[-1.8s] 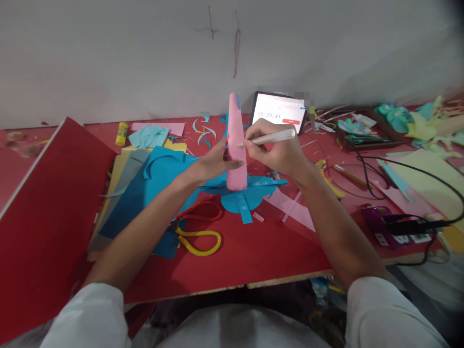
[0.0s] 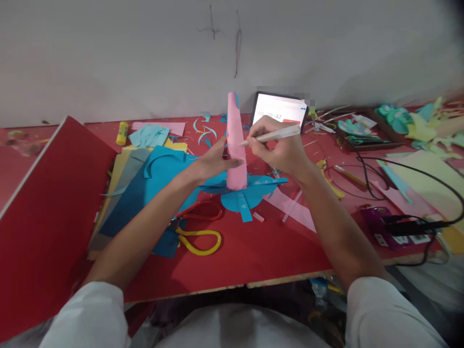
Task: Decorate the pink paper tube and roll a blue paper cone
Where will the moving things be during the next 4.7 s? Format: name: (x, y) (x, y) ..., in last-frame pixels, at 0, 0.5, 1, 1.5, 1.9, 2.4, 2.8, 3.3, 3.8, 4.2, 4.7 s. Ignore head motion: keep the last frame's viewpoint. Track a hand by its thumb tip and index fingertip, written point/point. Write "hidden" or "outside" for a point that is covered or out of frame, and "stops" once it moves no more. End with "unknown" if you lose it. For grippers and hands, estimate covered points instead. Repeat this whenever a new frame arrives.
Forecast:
white pen: (270, 136) (270, 137) (269, 138) (270, 138) (269, 139) (273, 137) (271, 137) (273, 138) (321, 149) (281, 168) (274, 174)
left hand: (246, 162)/(242, 142) (246, 162)/(242, 143) (246, 162)/(243, 143) (245, 163)/(242, 143) (246, 162)/(243, 143) (245, 162)/(241, 145) (245, 163)/(241, 144) (247, 162)/(242, 142) (251, 162)/(239, 143) (240, 159)/(238, 148) (232, 156)/(237, 157)
right hand: (245, 143)/(250, 144) (244, 144)/(249, 146) (244, 145)/(249, 146) (246, 145)/(253, 147) (245, 145)/(248, 148) (247, 144)/(253, 147) (247, 145)/(253, 147) (246, 144)/(257, 148) (292, 135)/(283, 148) (271, 165)/(265, 158) (262, 172)/(258, 165)

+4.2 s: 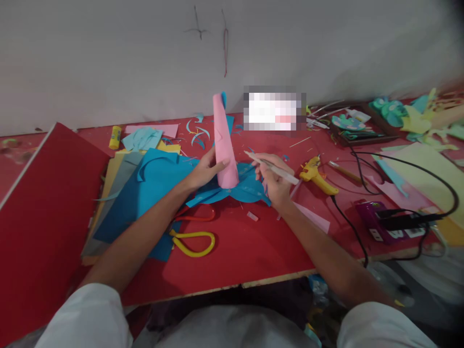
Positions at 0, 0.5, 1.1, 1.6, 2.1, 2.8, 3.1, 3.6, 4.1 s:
white pen: (272, 167) (264, 173) (263, 172) (265, 174) (271, 176) (280, 174) (274, 175) stops
left hand: (231, 160)/(230, 148) (222, 156)/(229, 157) (221, 157)/(229, 159) (222, 158)/(230, 160) (231, 168)/(235, 156) (234, 160)/(237, 155) (229, 158)/(235, 155) (230, 158)/(234, 159) (230, 158)/(235, 158)
right hand: (262, 164)/(256, 158) (252, 171)/(249, 165) (251, 171)/(247, 162) (252, 173)/(246, 164) (259, 173)/(254, 166) (267, 169)/(263, 165) (261, 171)/(257, 169) (256, 173)/(252, 169) (257, 172)/(254, 171)

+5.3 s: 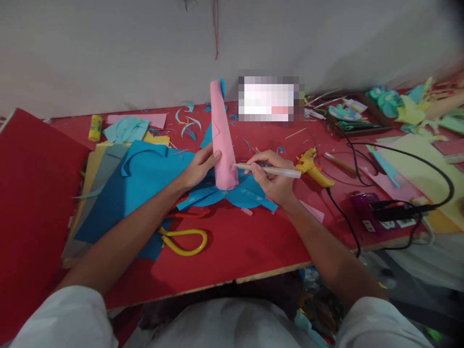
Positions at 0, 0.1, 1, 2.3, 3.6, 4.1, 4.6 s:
pink paper tube with blue petal base: (223, 144) (223, 144) (223, 144) (223, 144) (217, 127) (226, 147) (227, 142)
white pen: (267, 169) (267, 171) (266, 173) (263, 177) (296, 152) (289, 149) (271, 169)
left hand: (221, 151)/(227, 150) (221, 152)/(227, 150) (221, 152)/(227, 151) (221, 151)/(227, 151) (226, 146)/(225, 136) (237, 174)/(237, 150) (236, 165)/(233, 147)
right hand: (251, 164)/(248, 169) (251, 165)/(248, 169) (251, 167)/(248, 171) (247, 174)/(248, 180) (283, 140)/(276, 150) (279, 140)/(275, 139) (258, 163)/(255, 157)

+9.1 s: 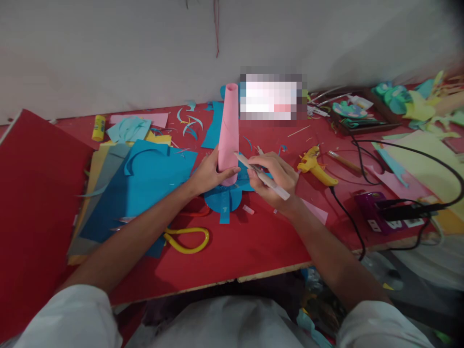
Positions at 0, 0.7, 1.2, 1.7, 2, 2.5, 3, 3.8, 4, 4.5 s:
pink paper tube with blue petal base: (229, 143) (230, 143) (229, 144) (229, 144) (221, 139) (227, 142) (247, 149) (234, 145) (235, 146) (231, 139)
white pen: (262, 176) (262, 175) (260, 176) (262, 177) (264, 158) (262, 152) (268, 162) (285, 157) (278, 174) (274, 179)
left hand: (241, 169)/(235, 149) (241, 169)/(235, 150) (240, 170)/(235, 150) (240, 169)/(234, 150) (237, 162)/(229, 145) (237, 163)/(231, 142) (243, 180)/(246, 134) (238, 170)/(241, 143) (238, 171)/(241, 143) (238, 168)/(228, 131)
right hand: (250, 170)/(246, 166) (249, 171)/(245, 165) (246, 173)/(242, 165) (250, 173)/(246, 163) (254, 162)/(244, 156) (243, 162)/(246, 150) (245, 161)/(257, 149) (273, 154)/(263, 150) (260, 167)/(259, 164) (252, 174)/(252, 171)

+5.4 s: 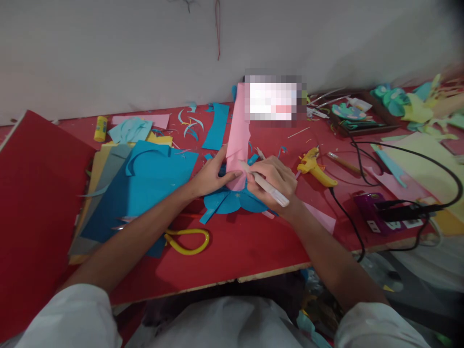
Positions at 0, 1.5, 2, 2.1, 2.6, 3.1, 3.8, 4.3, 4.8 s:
pink paper tube with blue petal base: (238, 145) (237, 145) (237, 145) (238, 145) (238, 145) (238, 145) (238, 146) (237, 145) (236, 126)
white pen: (262, 183) (262, 183) (261, 182) (262, 183) (264, 183) (267, 181) (266, 181) (265, 182) (266, 153)
left hand: (243, 175)/(239, 141) (242, 174)/(240, 143) (242, 175)/(240, 142) (242, 175)/(239, 142) (242, 175)/(238, 144) (243, 175)/(239, 144) (243, 175)/(239, 144) (242, 175)/(240, 143) (242, 156)/(227, 126)
right hand: (247, 175)/(245, 174) (246, 176)/(244, 173) (245, 175)/(244, 173) (246, 175)/(243, 173) (247, 175)/(244, 173) (250, 173)/(248, 174) (249, 174)/(247, 173) (248, 177)/(246, 173) (251, 161)/(247, 152)

